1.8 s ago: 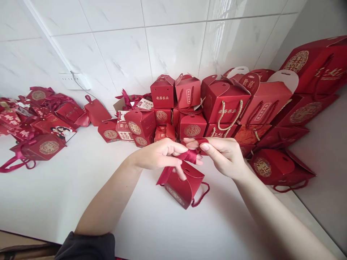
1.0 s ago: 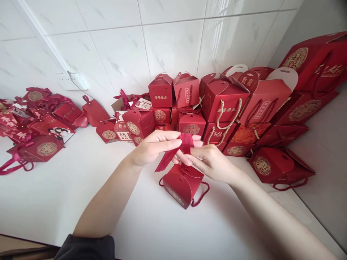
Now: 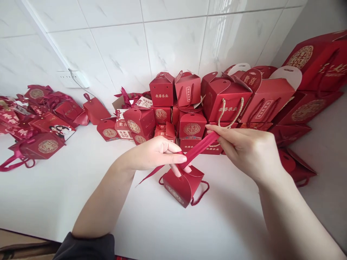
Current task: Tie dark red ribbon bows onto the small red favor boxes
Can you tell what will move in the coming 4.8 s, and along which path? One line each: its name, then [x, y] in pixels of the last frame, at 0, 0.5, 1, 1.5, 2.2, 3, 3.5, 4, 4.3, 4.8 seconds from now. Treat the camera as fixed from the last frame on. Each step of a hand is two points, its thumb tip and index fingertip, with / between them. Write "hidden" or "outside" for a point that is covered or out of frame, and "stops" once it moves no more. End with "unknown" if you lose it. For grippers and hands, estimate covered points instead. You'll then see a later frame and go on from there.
small red favor box with cord handle: [183, 185] [183, 185] [183, 185] [183, 185] [183, 185] [183, 185] [185, 176] [183, 177] [183, 178] [181, 174]
dark red satin ribbon: [191, 154] [196, 157] [184, 184] [193, 172] [197, 154] [215, 181] [217, 181] [215, 179] [215, 179] [207, 173]
left hand: [186, 161]/[188, 170] [190, 168]/[197, 158] [188, 157]/[195, 134] [190, 158]/[192, 146] [178, 163]/[168, 170] [192, 169]/[186, 169] [168, 164]/[169, 171] [182, 174]/[180, 172] [186, 173]/[184, 169] [179, 156]/[177, 160]
right hand: [220, 136]/[209, 128] [216, 144]/[201, 136] [204, 147]/[195, 149] [195, 151]/[190, 146] unknown

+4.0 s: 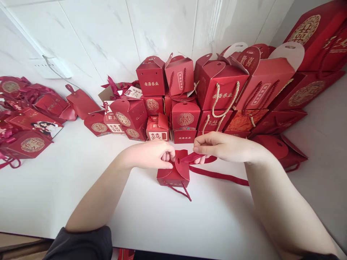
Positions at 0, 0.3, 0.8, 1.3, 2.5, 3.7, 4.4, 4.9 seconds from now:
dark red satin ribbon: [206, 171] [207, 171] [198, 165] [194, 165] [191, 169] [191, 172] stops
left hand: [173, 168]/[172, 166] [177, 166]/[176, 162] [170, 149]/[168, 153] [173, 171]/[167, 157] [162, 162]/[166, 154] [159, 159]/[166, 154] [162, 157]/[166, 153] [163, 143]/[160, 147]
right hand: [194, 151]/[202, 159] [190, 153]/[198, 162] [186, 146]/[187, 150] [182, 151]/[182, 149] [175, 152]/[171, 158] [175, 155]/[173, 162] [175, 152]/[172, 157] [179, 148]/[175, 146]

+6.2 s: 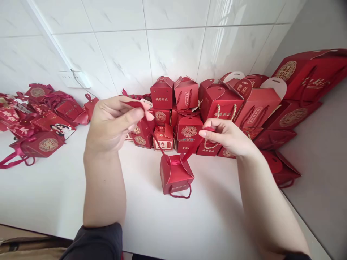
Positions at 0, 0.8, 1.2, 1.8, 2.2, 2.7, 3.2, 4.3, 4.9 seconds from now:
small red favor box with cord handle: [176, 176] [173, 178] [173, 178] [173, 178] [173, 178] [173, 178] [173, 178] [181, 181] [184, 180]
dark red satin ribbon: [176, 160] [182, 143] [184, 144] [180, 141] [181, 146] [184, 153] [184, 152] [213, 136] [190, 145]
left hand: [144, 113]/[147, 109] [192, 127]/[191, 133] [190, 135]/[193, 136] [189, 122]/[183, 102] [190, 126]/[190, 130] [187, 132]/[191, 127] [196, 137]/[188, 143] [187, 182]/[187, 161] [185, 188]/[187, 164]
right hand: [201, 134]/[209, 137] [188, 145]/[196, 100] [192, 135]/[202, 95] [190, 130]/[192, 110] [194, 127]/[197, 129] [194, 134]/[197, 138] [196, 129]/[198, 132] [237, 113]/[242, 118] [203, 125]/[207, 130]

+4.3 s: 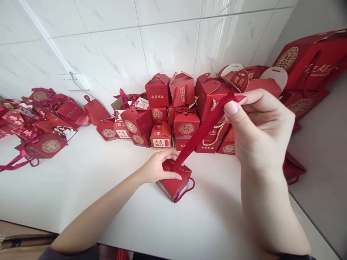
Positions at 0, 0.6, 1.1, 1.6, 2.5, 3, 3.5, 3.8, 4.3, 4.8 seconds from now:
small red favor box with cord handle: [174, 180] [178, 179] [178, 179] [181, 182] [183, 183] [181, 183] [182, 182] [184, 183] [185, 185] [184, 187]
dark red satin ribbon: [202, 132] [179, 143] [199, 134] [174, 131] [176, 135] [188, 138] [192, 133] [195, 131] [178, 132] [184, 132]
left hand: [183, 181]/[183, 159] [180, 186]/[183, 162] [180, 180]/[184, 166] [184, 186]/[187, 171] [184, 188]/[186, 182] [178, 188]/[180, 182] [180, 190]/[187, 163] [185, 191]/[190, 165] [186, 192]/[190, 179] [184, 180]/[191, 177]
right hand: [225, 105]/[231, 112] [192, 121]/[197, 126] [222, 108]/[226, 117] [175, 101]/[184, 110] [181, 112]/[191, 121] [203, 114]/[207, 122] [204, 111]/[210, 117] [208, 104]/[212, 111] [182, 102]/[185, 113] [190, 96]/[192, 109]

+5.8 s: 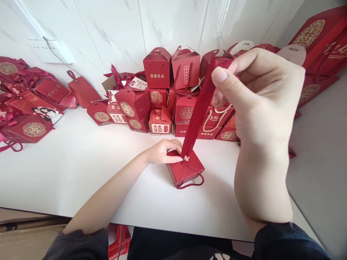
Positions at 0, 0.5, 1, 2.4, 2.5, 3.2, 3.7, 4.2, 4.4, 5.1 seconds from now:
dark red satin ribbon: [200, 111] [205, 111] [201, 112] [208, 108] [205, 108] [195, 109] [168, 148] [171, 153] [172, 153] [192, 153]
left hand: [183, 161]/[187, 161] [181, 161]/[186, 164] [182, 163]/[188, 162] [190, 166]/[193, 163] [190, 166]/[192, 164] [185, 165]/[186, 162] [185, 166]/[186, 160] [186, 168]/[187, 163] [186, 167]/[187, 162] [189, 153]/[187, 161]
right hand: [215, 72]/[220, 86] [227, 69]/[231, 80] [219, 76]/[226, 91] [227, 58]/[233, 71] [219, 60]/[225, 76] [213, 63]/[214, 81] [176, 124]/[174, 128] [181, 150]/[188, 159] [183, 154]/[186, 157] [201, 152]/[212, 162]

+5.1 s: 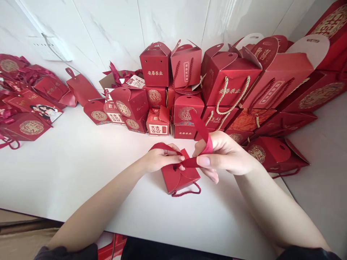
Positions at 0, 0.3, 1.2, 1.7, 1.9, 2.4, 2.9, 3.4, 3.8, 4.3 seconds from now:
small red favor box with cord handle: [181, 174] [184, 167] [181, 176] [181, 175] [180, 175] [181, 177] [178, 176] [176, 180] [173, 180] [178, 178]
dark red satin ribbon: [189, 160] [166, 160] [174, 167] [183, 169] [187, 169] [183, 161] [173, 169] [166, 174] [167, 176] [207, 163]
left hand: [186, 158]/[184, 167] [184, 160]/[182, 167] [183, 174]/[180, 173] [182, 176]/[181, 173] [182, 176]/[178, 174] [182, 176]/[179, 174] [180, 166]/[177, 173] [178, 167]/[176, 172] [177, 168]/[179, 173] [180, 167]/[182, 174]
right hand: [197, 162]/[209, 174] [150, 208]/[166, 204] [190, 159]/[180, 160] [206, 174]/[218, 179] [202, 173]/[214, 178] [188, 168]/[190, 168] [185, 178]/[178, 172] [182, 177]/[173, 173] [179, 165]/[179, 167] [212, 152]/[229, 176]

